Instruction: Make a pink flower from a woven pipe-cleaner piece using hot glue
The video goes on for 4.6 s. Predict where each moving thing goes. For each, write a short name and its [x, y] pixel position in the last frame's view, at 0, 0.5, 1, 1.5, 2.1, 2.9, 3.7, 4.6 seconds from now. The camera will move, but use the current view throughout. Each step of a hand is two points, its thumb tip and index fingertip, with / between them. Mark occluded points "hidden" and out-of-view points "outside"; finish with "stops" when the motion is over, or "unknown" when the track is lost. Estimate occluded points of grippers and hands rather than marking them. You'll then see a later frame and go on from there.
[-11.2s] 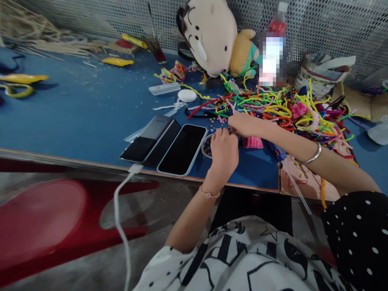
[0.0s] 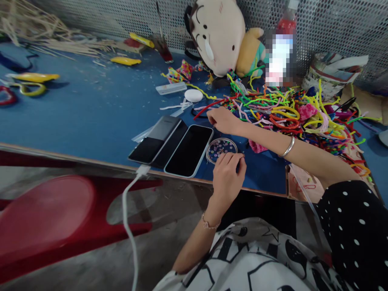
right hand: [219, 123]/[211, 125] [226, 118]/[218, 122] [217, 117]/[214, 123] [224, 120]/[217, 123] [213, 110]/[207, 113] [228, 118]/[224, 122] [233, 115]/[229, 120] [232, 127]/[227, 129]

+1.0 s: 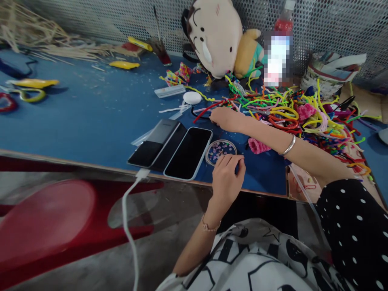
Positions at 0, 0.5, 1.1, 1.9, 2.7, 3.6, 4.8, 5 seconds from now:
right hand: [216, 119]/[213, 124] [223, 122]/[216, 125] [211, 112]/[206, 115] [227, 119]/[223, 123] [232, 116]/[228, 121] [231, 128]/[226, 131] [224, 143]/[224, 148] [231, 130]/[226, 135]

